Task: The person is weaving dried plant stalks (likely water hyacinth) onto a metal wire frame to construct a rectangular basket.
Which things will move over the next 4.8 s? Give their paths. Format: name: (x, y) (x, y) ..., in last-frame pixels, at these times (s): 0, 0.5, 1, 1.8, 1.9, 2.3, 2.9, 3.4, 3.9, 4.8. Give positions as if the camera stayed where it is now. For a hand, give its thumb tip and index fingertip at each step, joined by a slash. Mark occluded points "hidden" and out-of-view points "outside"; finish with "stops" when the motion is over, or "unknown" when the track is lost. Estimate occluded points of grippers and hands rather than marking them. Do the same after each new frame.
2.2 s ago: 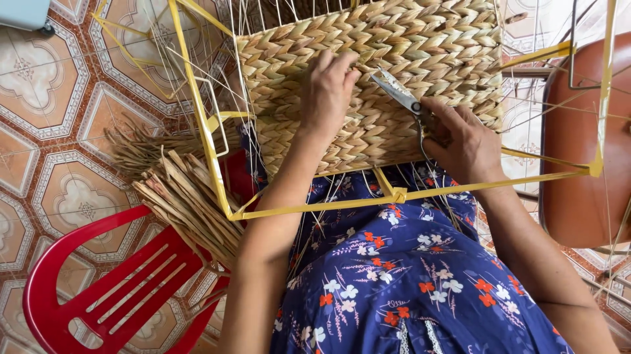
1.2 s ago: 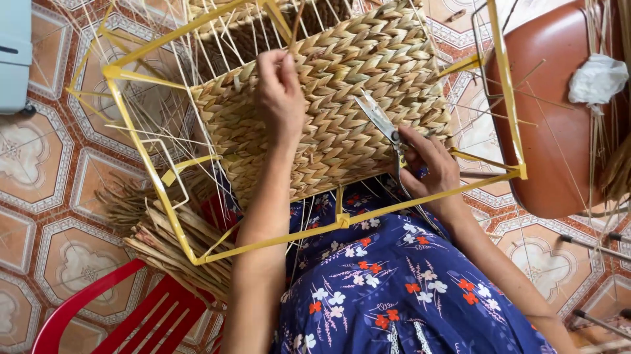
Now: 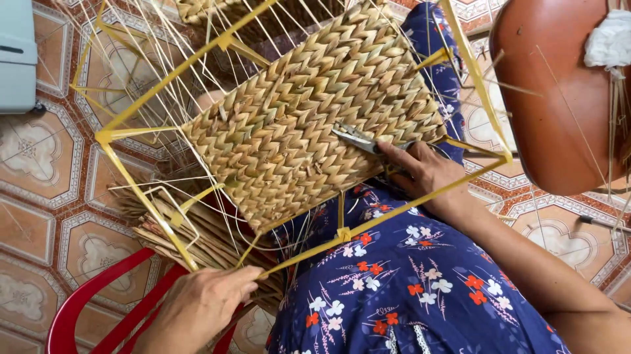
yellow wire basket frame with woven base: (314, 118) (318, 109) (318, 103) (317, 103) (318, 101) stops
metal scissors: (377, 148) (430, 146) (448, 145) (453, 148) (449, 148) (450, 149) (462, 154) (455, 142) (466, 163) (459, 158)
left hand: (253, 292)/(259, 268) (348, 150)/(358, 126) (425, 98)/(412, 92) (412, 90)/(408, 94) (414, 99)/(406, 101) (412, 101)/(407, 98) (424, 111)/(423, 103) (430, 104)/(422, 105) (410, 112)/(408, 118) (411, 120)/(407, 117)
right hand: (392, 178)/(381, 141) (433, 185)/(436, 144) (449, 183)/(459, 145) (459, 184)/(463, 148) (457, 184)/(460, 148) (457, 187)/(462, 149) (465, 191)/(475, 154) (455, 177)/(466, 142) (472, 196)/(476, 158) (466, 191)/(462, 156)

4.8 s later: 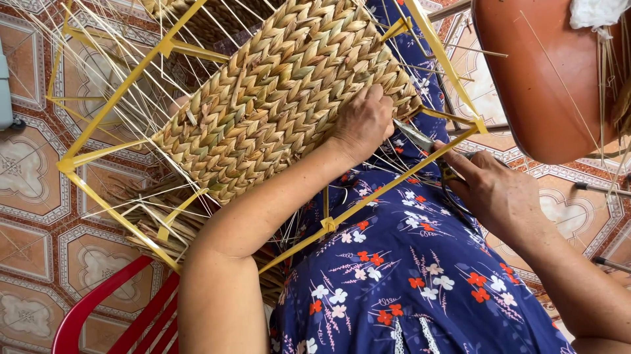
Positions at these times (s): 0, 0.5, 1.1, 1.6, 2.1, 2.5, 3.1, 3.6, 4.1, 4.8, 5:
yellow wire basket frame with woven base: (286, 103) (285, 102) (292, 93) (293, 98) (291, 97) (290, 98) (292, 98) (293, 110) (287, 115) stops
metal scissors: (436, 149) (435, 147) (467, 126) (437, 141) (433, 141) (441, 146) (435, 137) (441, 145) (429, 136) (385, 116) (383, 117)
left hand: (386, 114)/(381, 111) (377, 112)/(377, 116) (390, 104)/(384, 105) (388, 107)/(381, 110) (390, 110)/(380, 110) (394, 99)/(382, 107) (404, 107)/(403, 104) (376, 96)/(380, 96) (337, 68)/(336, 62) (354, 76)/(352, 72) (356, 76)/(353, 72)
right hand: (446, 183)/(439, 147) (445, 183)/(439, 146) (475, 165)/(474, 128) (452, 175)/(442, 138) (439, 174)/(434, 137) (451, 181)/(442, 146) (445, 166)/(443, 131) (449, 175)/(450, 137) (440, 167)/(435, 129) (398, 153)/(393, 112) (395, 152)/(392, 113)

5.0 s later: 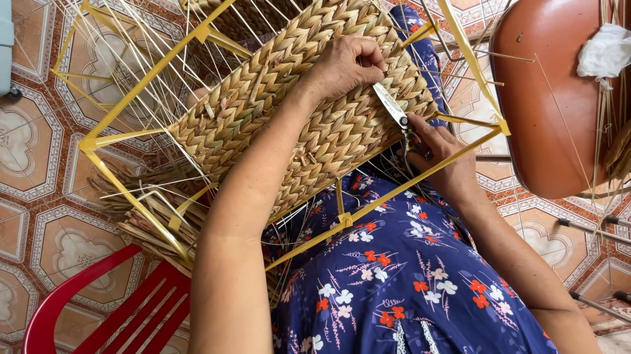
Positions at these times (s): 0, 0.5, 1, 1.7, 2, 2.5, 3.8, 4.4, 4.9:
metal scissors: (403, 120) (419, 116) (413, 110) (409, 114) (407, 105) (407, 102) (404, 96) (373, 72) (379, 67)
left hand: (380, 76)/(379, 71) (378, 73)/(373, 62) (391, 61)/(382, 59) (369, 49)/(363, 41) (379, 48)/(369, 50) (387, 49)/(379, 47) (314, 2)/(308, 5) (336, 16)/(326, 24) outside/(289, 5)
right hand: (410, 156)/(413, 116) (409, 156)/(430, 113) (410, 150)/(424, 107) (408, 153)/(419, 110) (402, 149)/(421, 103) (398, 141)/(420, 97) (403, 132)/(415, 94) (376, 113)/(387, 68) (383, 105)/(388, 64)

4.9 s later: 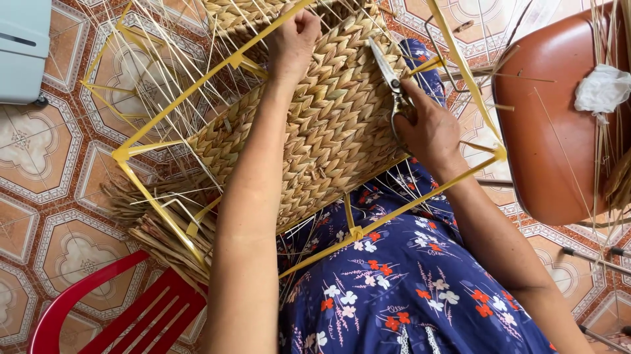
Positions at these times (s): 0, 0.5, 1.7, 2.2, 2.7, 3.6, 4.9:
metal scissors: (394, 85) (402, 101) (416, 110) (427, 124) (414, 152) (401, 148) (443, 138)
left hand: (317, 14)/(314, 24) (346, 43)/(347, 51) (360, 39)/(356, 43) (351, 26)/(354, 11) (371, 96)/(368, 97) (369, 114)/(368, 106) (138, 140)/(131, 127)
right hand: (396, 120)/(403, 82) (409, 136)/(412, 96) (412, 142)/(424, 114) (426, 158)/(439, 121) (423, 190)/(422, 149) (409, 181)/(409, 146) (447, 172)/(455, 136)

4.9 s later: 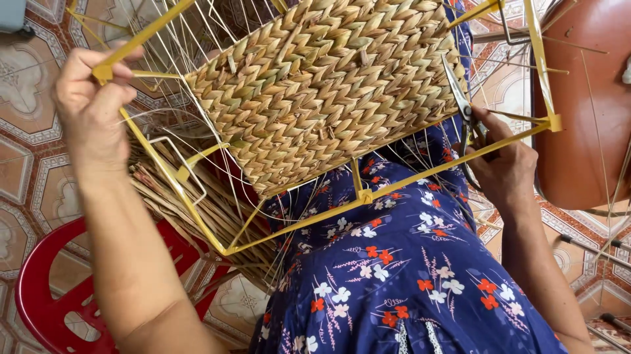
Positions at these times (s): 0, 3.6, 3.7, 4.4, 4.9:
yellow wire basket frame with woven base: (327, 88) (294, 52) (293, 49) (236, 20) (138, 41)
metal scissors: (466, 111) (462, 158) (519, 168) (590, 104) (556, 217)
left hand: (132, 84)/(124, 69) (88, 2)/(79, 1) (89, 5)/outside (17, 85)/(6, 78) outside
right hand: (467, 150)/(481, 109) (472, 173)/(462, 137) (523, 180)/(518, 143) (588, 132)/(585, 127) (292, 201)/(269, 169)

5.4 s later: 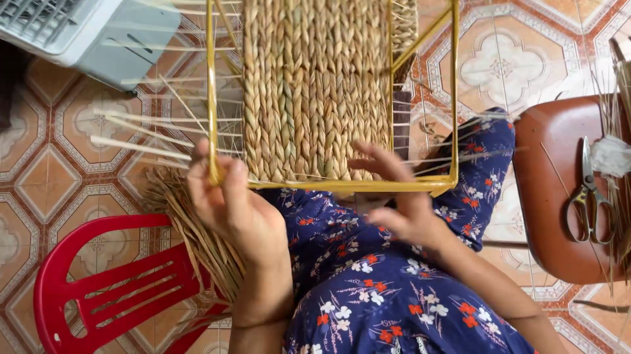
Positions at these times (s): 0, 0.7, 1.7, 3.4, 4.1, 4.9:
yellow wire basket frame with woven base: (317, 93) (309, 154) (357, 148) (172, 199) (185, 178) (197, 179)
dark purple plastic stool: (400, 123) (400, 123) (400, 123) (347, 161) (357, 150) (355, 148)
left hand: (235, 165)/(222, 159) (386, 258)/(372, 244) (201, 184)/(196, 167) outside outside/(4, 305) (3, 276)/(10, 264)
right hand: (363, 224)/(364, 159) (487, 155)/(469, 186) (459, 68)/(451, 83) (359, 154)/(355, 136) (369, 151)/(375, 129) (379, 132)/(383, 122)

